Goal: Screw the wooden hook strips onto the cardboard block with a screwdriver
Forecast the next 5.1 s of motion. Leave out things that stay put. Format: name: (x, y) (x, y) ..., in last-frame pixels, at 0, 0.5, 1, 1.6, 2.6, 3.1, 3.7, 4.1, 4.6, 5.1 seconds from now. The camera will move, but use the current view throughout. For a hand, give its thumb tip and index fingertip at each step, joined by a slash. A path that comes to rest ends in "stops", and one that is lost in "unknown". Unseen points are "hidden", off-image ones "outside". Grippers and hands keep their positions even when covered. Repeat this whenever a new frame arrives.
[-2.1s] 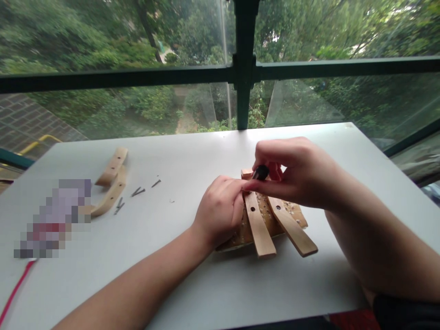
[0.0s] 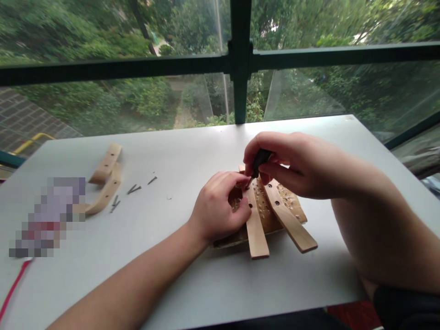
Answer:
black-handled screwdriver: (259, 162) (257, 160) (255, 170) (257, 169) (255, 177) (252, 168) (256, 174) (261, 173) (258, 173) (257, 168)
left hand: (244, 199)/(249, 184) (243, 200)/(248, 188) (248, 198)/(246, 192) (246, 196)/(247, 190) (243, 194)/(244, 191) (248, 194)/(246, 186) (248, 193)/(247, 187) (248, 194)/(246, 190) (250, 194)/(244, 191) (247, 194)/(248, 189)
right hand: (266, 170)/(250, 167) (244, 172)/(251, 170) (260, 182)/(248, 180) (243, 179)/(234, 175) (247, 188)/(240, 186) (249, 182)/(260, 174) (266, 186)/(241, 184) (264, 181)/(249, 182) (267, 189)/(248, 189) (252, 178)/(260, 171)

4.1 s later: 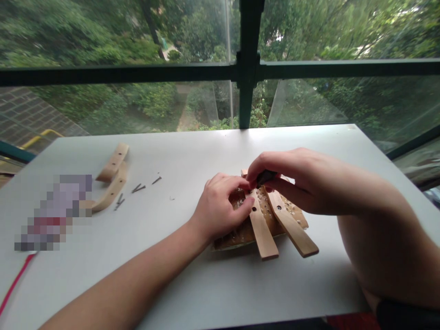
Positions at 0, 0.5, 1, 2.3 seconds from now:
right hand: (267, 186)/(253, 186) (270, 194)/(252, 193) (255, 183)/(264, 176) (265, 194)/(247, 188)

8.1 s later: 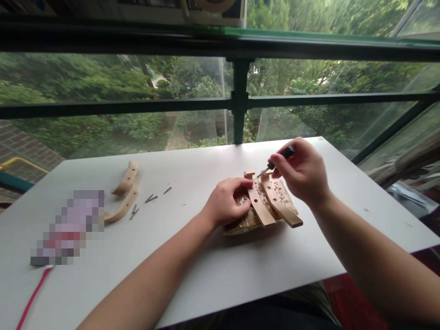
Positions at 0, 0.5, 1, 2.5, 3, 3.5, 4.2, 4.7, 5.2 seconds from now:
black-handled screwdriver: (278, 159) hidden hidden (283, 173) (276, 173) (272, 173) (262, 175) (266, 173) (265, 177)
dark metal screw: (168, 190) (168, 190) (167, 192) (257, 198) (256, 196) (257, 196) hidden hidden hidden
left hand: (248, 200)/(254, 185) (151, 194)/(154, 192) (166, 193)/(165, 194) (257, 201)/(258, 200) (258, 199)/(255, 195) (257, 199)/(258, 197) (257, 195)/(258, 198) (264, 199)/(259, 198) (261, 199)/(260, 200)

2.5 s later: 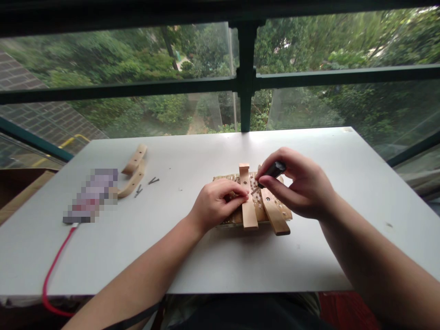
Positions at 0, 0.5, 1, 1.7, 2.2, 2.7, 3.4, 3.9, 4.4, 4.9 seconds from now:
black-handled screwdriver: (272, 173) (264, 172) (260, 172) (246, 173) (252, 171) (252, 174) (247, 176) (249, 175) (247, 172) (245, 173)
right hand: (261, 184)/(262, 177) (255, 183)/(254, 176) (253, 184)/(253, 175) (252, 182)/(234, 176) (239, 182)/(247, 177) (247, 188)/(243, 183) (250, 191)/(237, 181) (243, 188)/(243, 182) (249, 189)/(232, 175) (237, 187)/(243, 179)

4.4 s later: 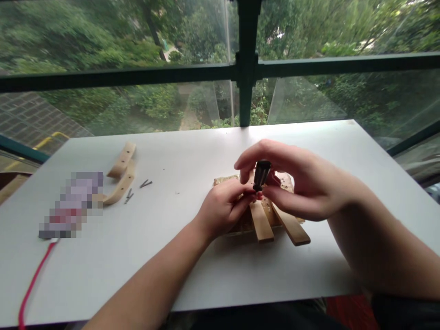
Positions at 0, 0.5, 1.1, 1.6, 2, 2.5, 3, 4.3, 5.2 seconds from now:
right hand: (264, 194)/(245, 179) (249, 192)/(256, 183) (258, 188)/(254, 182) (253, 193)/(253, 182) (261, 187)/(255, 177) (257, 192)/(253, 179) (257, 180)/(263, 175) (258, 194)/(248, 181) (260, 192)/(247, 178)

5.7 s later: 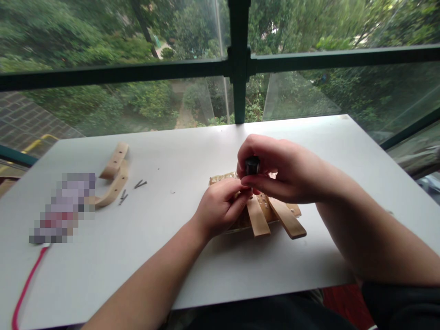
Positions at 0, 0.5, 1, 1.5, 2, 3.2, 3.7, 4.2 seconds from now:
right hand: (250, 181)/(246, 174) (260, 185)/(242, 178) (254, 186)/(247, 179) (258, 179)/(246, 175) (250, 186)/(248, 177) (258, 194)/(242, 183) (256, 187)/(247, 181) (261, 189)/(241, 177)

